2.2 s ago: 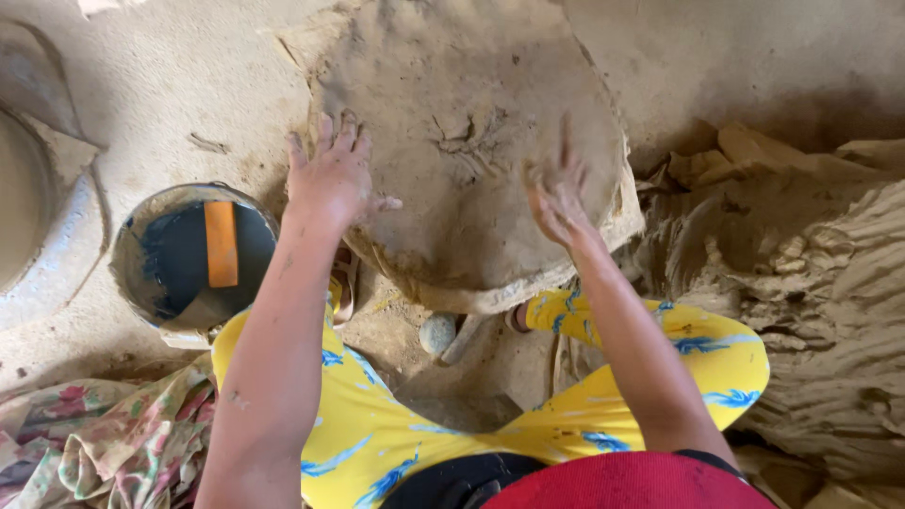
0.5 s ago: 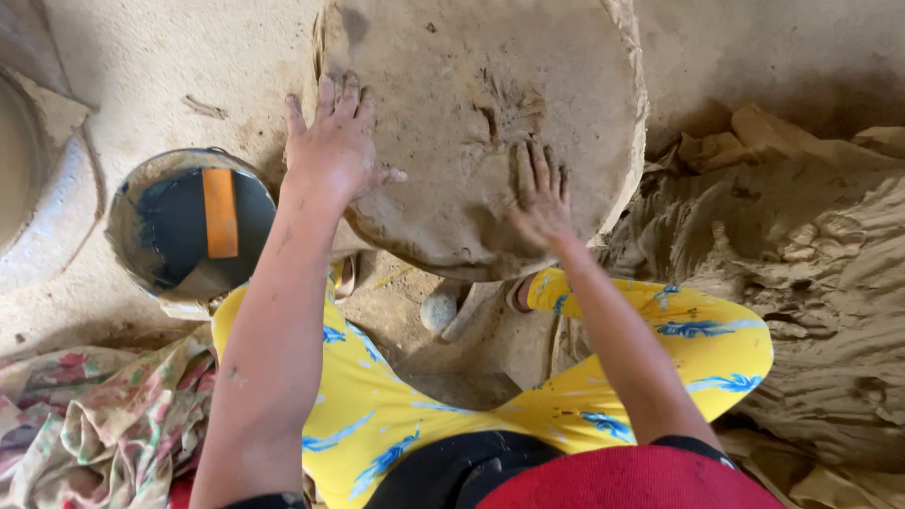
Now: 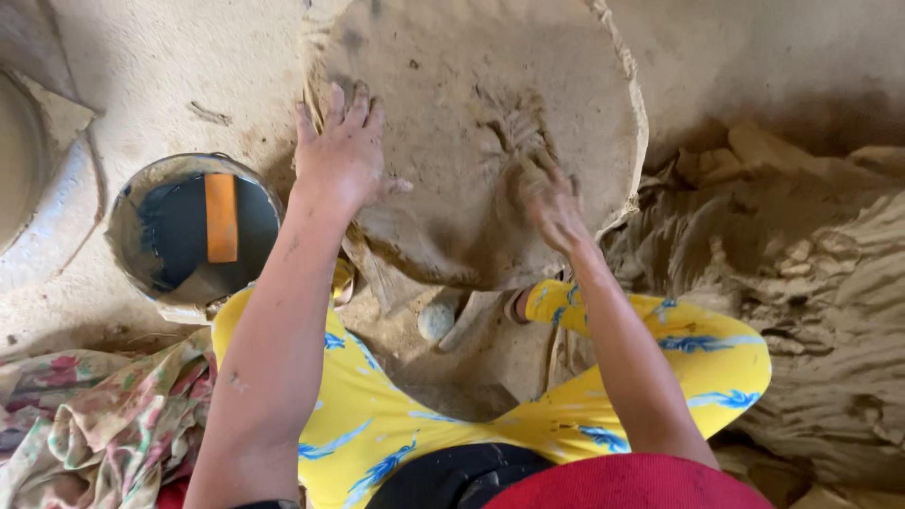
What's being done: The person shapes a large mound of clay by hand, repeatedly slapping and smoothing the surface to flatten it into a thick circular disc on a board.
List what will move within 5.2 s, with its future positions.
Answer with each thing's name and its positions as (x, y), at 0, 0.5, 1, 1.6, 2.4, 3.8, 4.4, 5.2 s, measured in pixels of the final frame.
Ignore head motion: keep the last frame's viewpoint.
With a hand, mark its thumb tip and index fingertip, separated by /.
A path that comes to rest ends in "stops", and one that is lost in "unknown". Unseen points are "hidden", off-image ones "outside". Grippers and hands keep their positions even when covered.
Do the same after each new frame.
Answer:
right hand: (521, 180)/(531, 139) (531, 165)/(542, 136) (542, 167)/(564, 127) (499, 208)/(523, 169) (500, 212)/(526, 164) (528, 182)/(530, 157) (520, 187)/(541, 141) (532, 188)/(563, 145)

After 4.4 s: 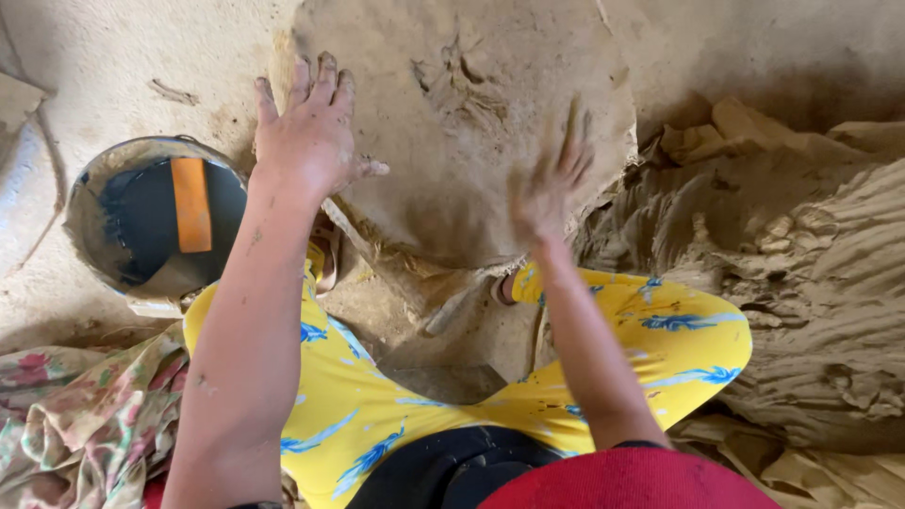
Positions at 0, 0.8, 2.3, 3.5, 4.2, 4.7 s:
large round clay slab on a cloth-covered board: (460, 106) (456, 105) (444, 112) (428, 113) (439, 108) (445, 95)
left hand: (381, 172)/(343, 69) (382, 178)/(346, 75) (390, 177)/(351, 76) (369, 78)/(316, 26) (445, 5)/outside (439, 41)/outside
right hand: (494, 168)/(514, 121) (506, 169)/(537, 125) (474, 183)/(505, 136) (452, 208)/(467, 151) (532, 157)/(585, 71) (547, 151)/(619, 57)

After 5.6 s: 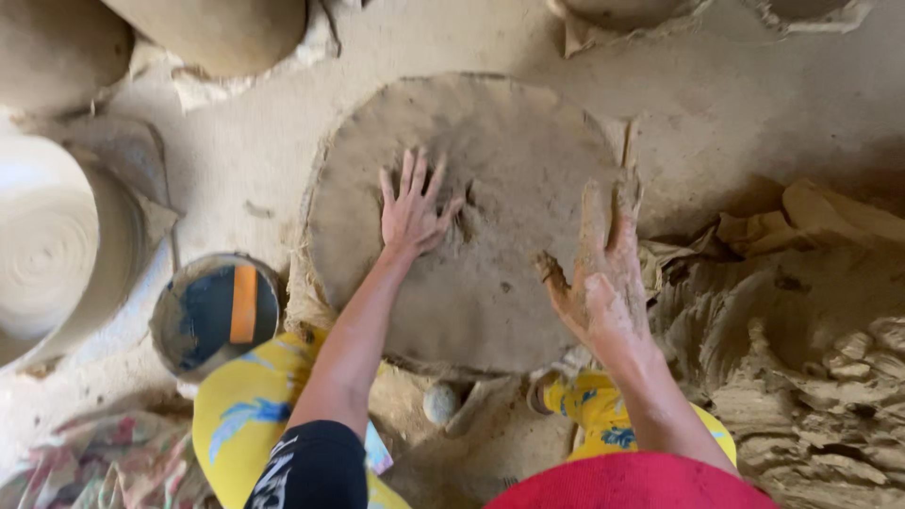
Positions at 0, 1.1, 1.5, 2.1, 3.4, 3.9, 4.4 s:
left hand: (464, 190)/(436, 142) (472, 161)/(446, 109) (463, 190)/(450, 137) (478, 147)/(449, 87) (464, 126)/(442, 78) (462, 115)/(430, 51) (392, 160)/(359, 121)
right hand: (543, 267)/(597, 183) (545, 262)/(614, 179) (550, 261)/(620, 178) (566, 255)/(641, 177) (576, 245)/(668, 169) (594, 241)/(697, 173) (472, 82)/outside

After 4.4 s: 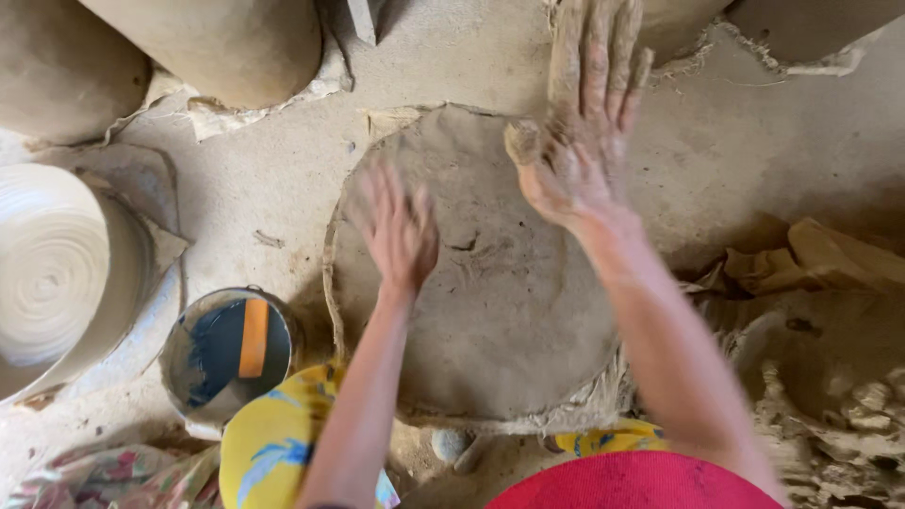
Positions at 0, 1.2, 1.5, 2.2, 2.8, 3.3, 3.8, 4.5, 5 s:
left hand: (425, 204)/(395, 166) (368, 209)/(362, 179) (376, 236)/(329, 232) (418, 253)/(394, 228) (404, 303)/(372, 285) (402, 256)/(376, 234) (413, 281)/(382, 261) (407, 250)/(375, 223) (446, 302)/(406, 283)
right hand: (522, 144)/(575, 53) (419, 174)/(451, 137) (416, 204)/(444, 180) (473, 200)/(509, 162) (414, 242)/(452, 199) (442, 236)/(477, 204) (449, 247)/(494, 203) (447, 252)/(488, 205) (469, 253)/(488, 226)

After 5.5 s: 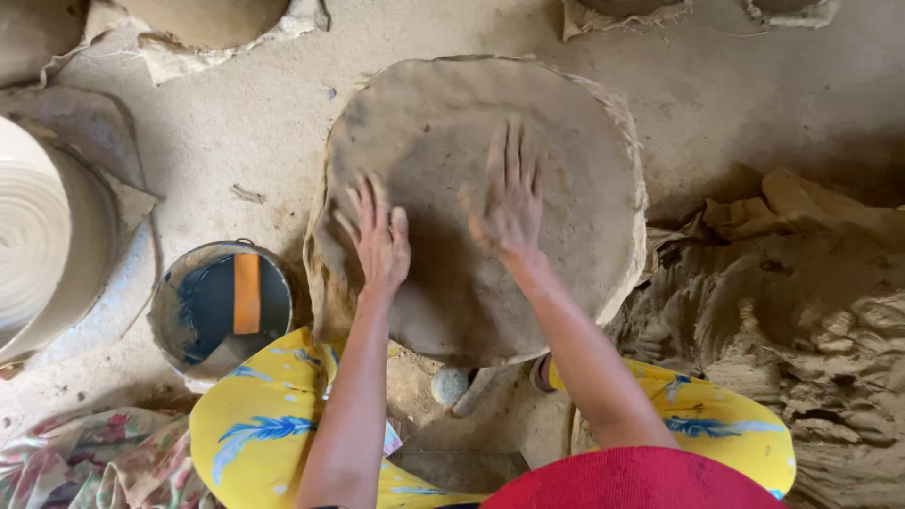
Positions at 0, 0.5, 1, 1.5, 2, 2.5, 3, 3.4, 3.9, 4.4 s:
left hand: (401, 211)/(373, 180) (449, 250)/(408, 230) (443, 244)/(404, 222) (425, 213)/(391, 186) (447, 253)/(414, 227) (427, 237)/(389, 211) (432, 233)/(401, 200) (445, 249)/(399, 229) (427, 224)/(402, 194) (465, 257)/(434, 229)
right hand: (464, 201)/(492, 160) (451, 203)/(479, 163) (461, 198)/(488, 158) (462, 223)/(488, 178) (465, 205)/(497, 162) (465, 225)/(493, 176) (473, 222)/(503, 183) (477, 212)/(503, 172) (486, 216)/(519, 166) (483, 230)/(513, 179)

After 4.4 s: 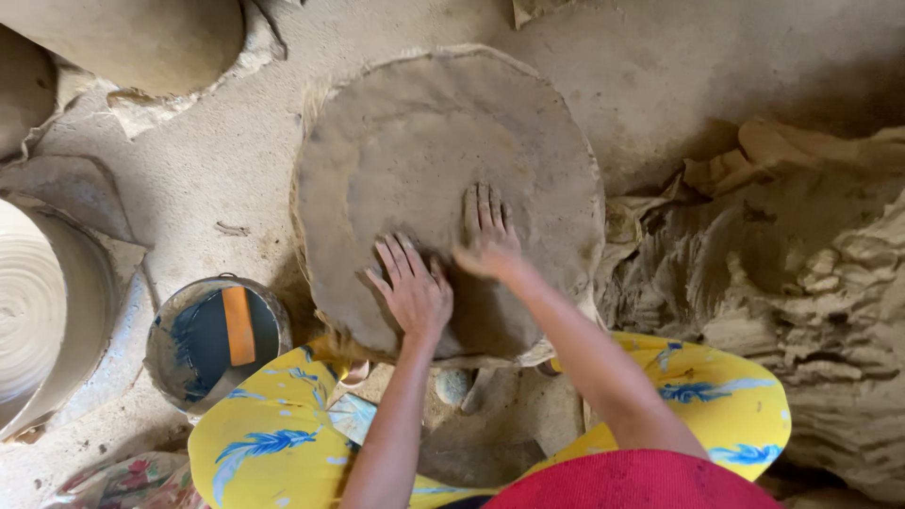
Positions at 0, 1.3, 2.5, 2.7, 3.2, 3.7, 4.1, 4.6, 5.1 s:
large round clay slab on a cloth-covered board: (450, 205) (452, 197) (449, 197) (447, 198) (451, 193) (452, 198) (454, 185) (458, 190) (452, 206)
left hand: (435, 260)/(399, 237) (408, 236)/(369, 213) (408, 264)/(374, 240) (390, 247)/(366, 220) (409, 267)/(367, 254) (375, 245)/(340, 227) (372, 257)/(327, 250) (383, 245)/(341, 230) (394, 257)/(349, 243)
right hand: (447, 230)/(466, 175) (436, 221)/(461, 181) (416, 248)/(438, 194) (416, 230)/(449, 173) (414, 234)/(441, 175) (422, 243)/(444, 198) (418, 237)/(430, 203) (428, 238)/(450, 183) (424, 244)/(454, 202)

